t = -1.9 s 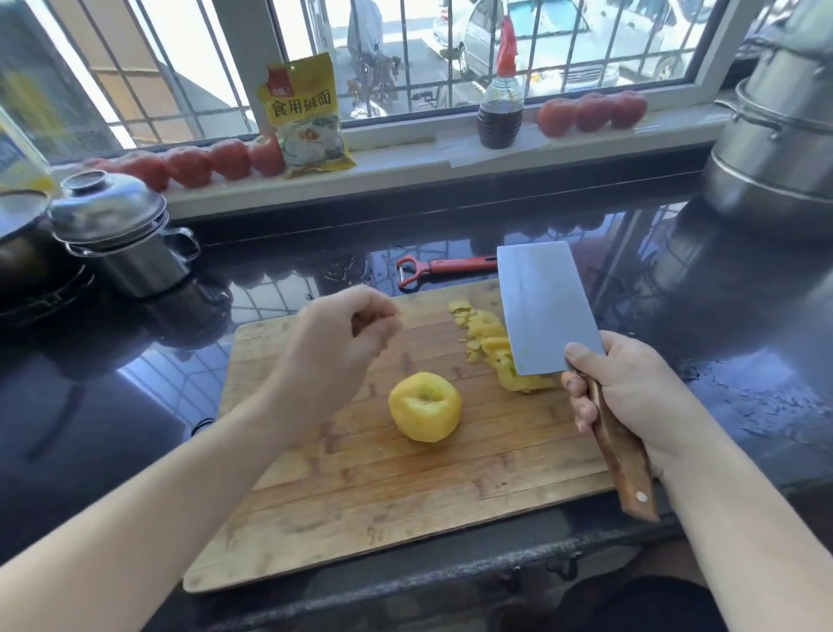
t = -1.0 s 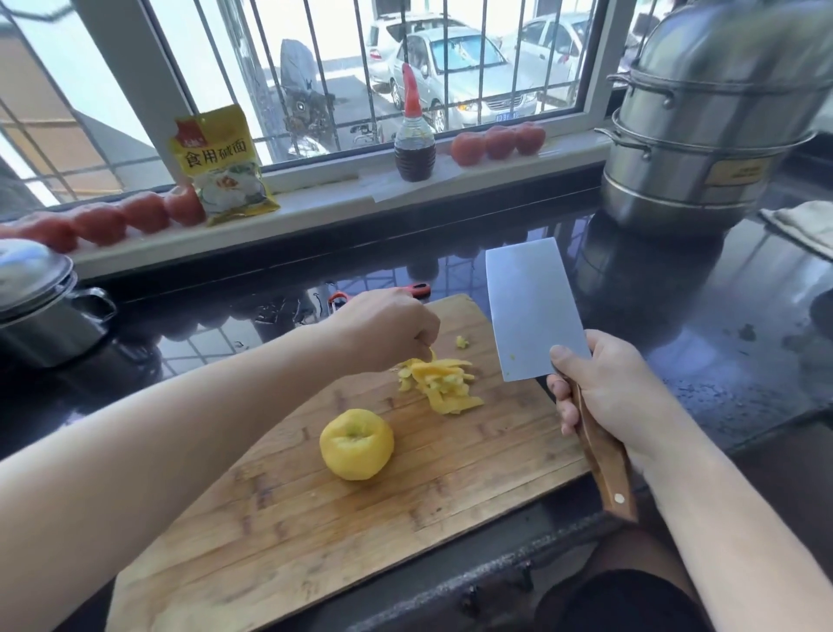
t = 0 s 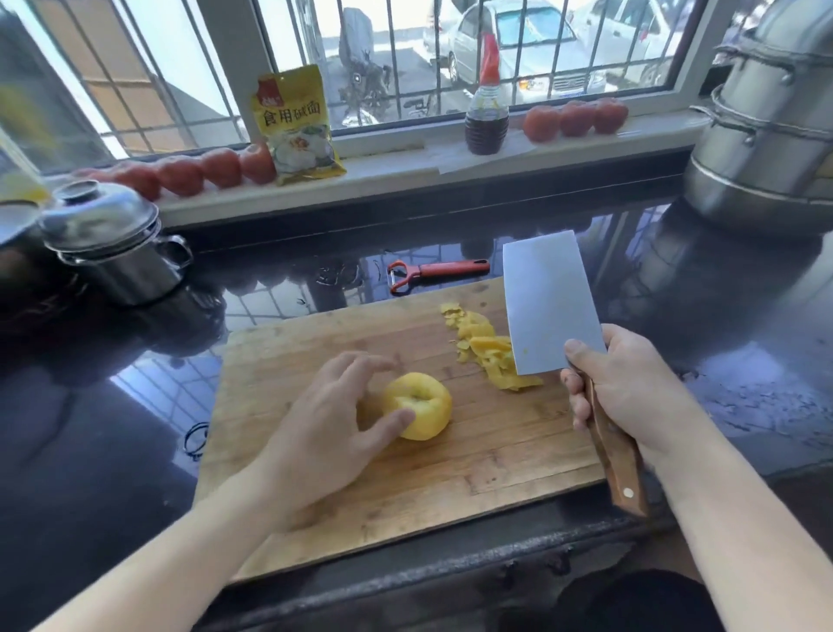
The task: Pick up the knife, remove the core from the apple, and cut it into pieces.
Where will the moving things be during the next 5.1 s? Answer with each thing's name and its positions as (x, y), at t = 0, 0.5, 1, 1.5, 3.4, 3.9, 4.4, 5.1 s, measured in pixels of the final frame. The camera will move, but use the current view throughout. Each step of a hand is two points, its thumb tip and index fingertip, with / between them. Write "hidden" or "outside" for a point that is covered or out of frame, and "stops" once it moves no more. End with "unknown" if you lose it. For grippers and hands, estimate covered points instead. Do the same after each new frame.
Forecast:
cleaver with wooden handle: (558, 334) (416, 341) (478, 300) (451, 337) (439, 362) (437, 348) (425, 329) (389, 291)
peeled yellow apple: (418, 405) (419, 406) (418, 400) (417, 389) (424, 395) (429, 387) (414, 367) (389, 342)
left hand: (412, 409)/(402, 372) (439, 425)/(394, 388) (429, 417)/(403, 369) (414, 423)/(410, 369) (418, 420)/(413, 381) (426, 403)/(412, 370) (417, 375)/(386, 362) (383, 325)/(380, 344)
right hand: (568, 340)/(557, 344) (444, 338)/(446, 346) (508, 309)/(514, 320) (479, 342)/(496, 358) (473, 383)/(482, 388) (464, 349)/(472, 355) (450, 344)/(459, 336) (420, 313)/(425, 305)

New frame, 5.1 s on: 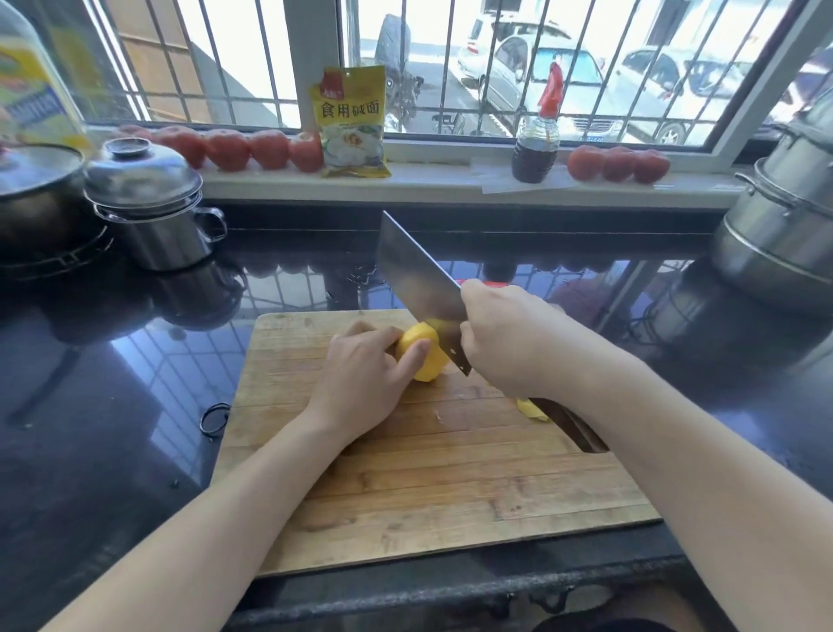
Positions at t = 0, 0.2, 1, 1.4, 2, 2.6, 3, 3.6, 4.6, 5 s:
cleaver with wooden handle: (440, 302) (444, 305) (419, 306) (421, 322) (419, 310) (398, 294) (392, 294) (428, 302) (508, 331) (447, 322)
peeled yellow apple: (422, 352) (425, 353) (408, 348) (409, 353) (411, 347) (404, 345) (395, 344) (415, 349) (402, 365) (403, 369)
left hand: (426, 335)/(412, 353) (429, 340)/(415, 347) (400, 328)/(385, 353) (394, 326)/(384, 337) (403, 350)/(397, 335) (403, 337)/(396, 337) (392, 331)/(386, 328) (424, 364)/(407, 347) (407, 361)/(400, 339) (399, 375)/(393, 349)
right hand: (468, 329)/(473, 322) (477, 329)/(471, 313) (450, 336)/(454, 338) (456, 344)/(457, 342) (449, 329)/(444, 321) (439, 295)/(434, 303) (430, 322)/(417, 302) (461, 325)/(456, 307) (540, 345)/(509, 339) (485, 324)/(473, 329)

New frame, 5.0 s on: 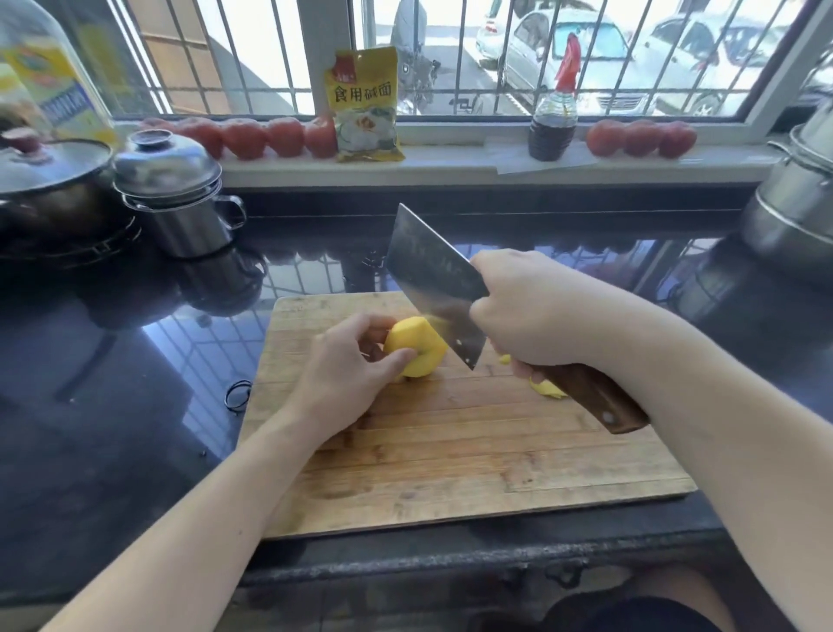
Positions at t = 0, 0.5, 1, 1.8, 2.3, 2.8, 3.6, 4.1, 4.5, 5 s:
cleaver with wooden handle: (456, 297) (446, 306) (435, 316) (430, 330) (433, 340) (431, 341) (511, 287) (532, 299) (545, 306) (498, 321)
peeled yellow apple: (415, 347) (418, 350) (413, 352) (412, 352) (412, 351) (378, 358) (376, 391) (379, 400) (367, 406) (367, 406)
small apple chunk: hidden hidden hidden hidden hidden hidden (451, 359) (451, 359) (446, 351) (370, 311)
left hand: (411, 352)/(405, 327) (416, 359)/(404, 341) (414, 361)/(400, 342) (417, 368)/(403, 349) (414, 363)/(402, 345) (374, 378)/(374, 345) (373, 412)/(373, 370) (396, 401)/(376, 380) (439, 350)/(455, 351) (345, 317)/(347, 289)

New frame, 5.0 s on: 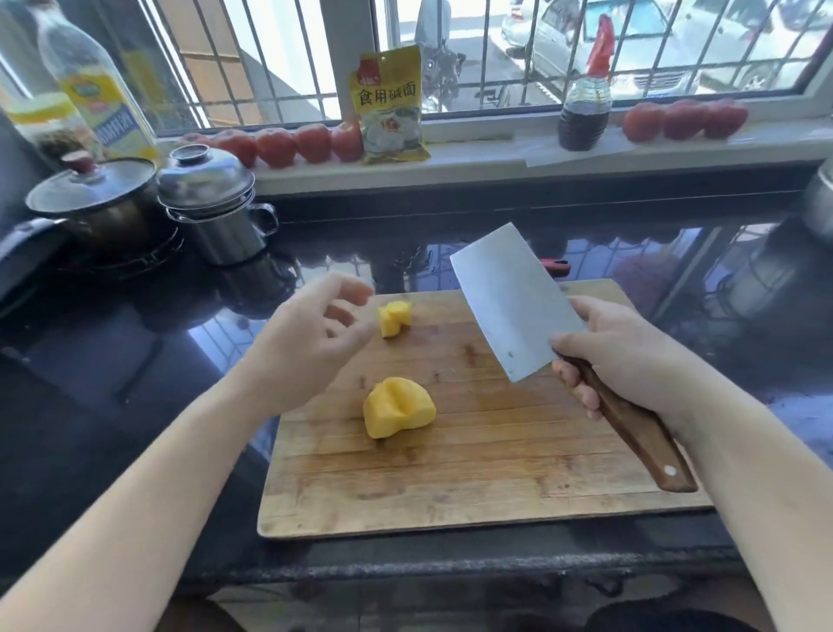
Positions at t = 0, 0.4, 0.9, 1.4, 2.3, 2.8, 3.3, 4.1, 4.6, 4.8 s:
cleaver with wooden handle: (531, 321) (499, 327) (441, 377) (456, 354) (447, 360) (471, 327) (446, 353) (416, 368) stops
peeled yellow apple: (398, 407) (420, 407) (416, 406) (405, 397) (420, 395) (393, 357) (406, 401) (415, 401) stops
left hand: (375, 319)/(376, 291) (435, 441)/(413, 398) (429, 440)/(406, 407) (336, 403)/(364, 374) (432, 437)/(412, 392) (374, 319)/(387, 329) (382, 399)/(381, 393) (406, 415)/(404, 396) (411, 417)/(401, 395) (421, 418)/(406, 397)
right hand: (552, 333)/(526, 312) (532, 344)/(531, 356) (500, 407)/(508, 399) (494, 375)/(510, 383) (478, 373)/(493, 386) (508, 337)/(531, 360) (480, 358)/(506, 381) (475, 395)/(455, 385) unknown

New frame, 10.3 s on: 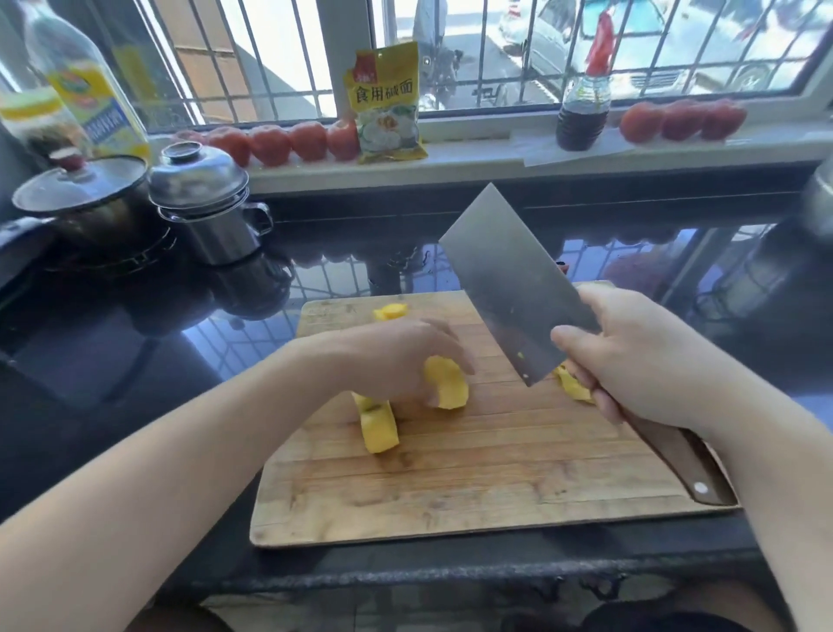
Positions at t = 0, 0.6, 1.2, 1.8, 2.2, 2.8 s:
cleaver with wooden handle: (536, 306) (508, 326) (498, 333) (509, 343) (475, 362) (453, 363)
peeled yellow apple: (377, 422) (377, 422) (377, 422) (390, 418) (391, 404) (408, 410)
angular apple chunk: (446, 382) (360, 355) (353, 354) stops
left hand: (439, 397)/(476, 367) (355, 343)/(362, 334) (335, 322)/(342, 309) (366, 456)/(414, 411) (380, 400)/(369, 396) (422, 437)/(398, 403)
right hand: (569, 327)/(576, 339) (532, 341)/(534, 357) (525, 345)/(529, 359) (530, 359)/(536, 372) (507, 384)/(522, 401) (494, 387)/(514, 407)

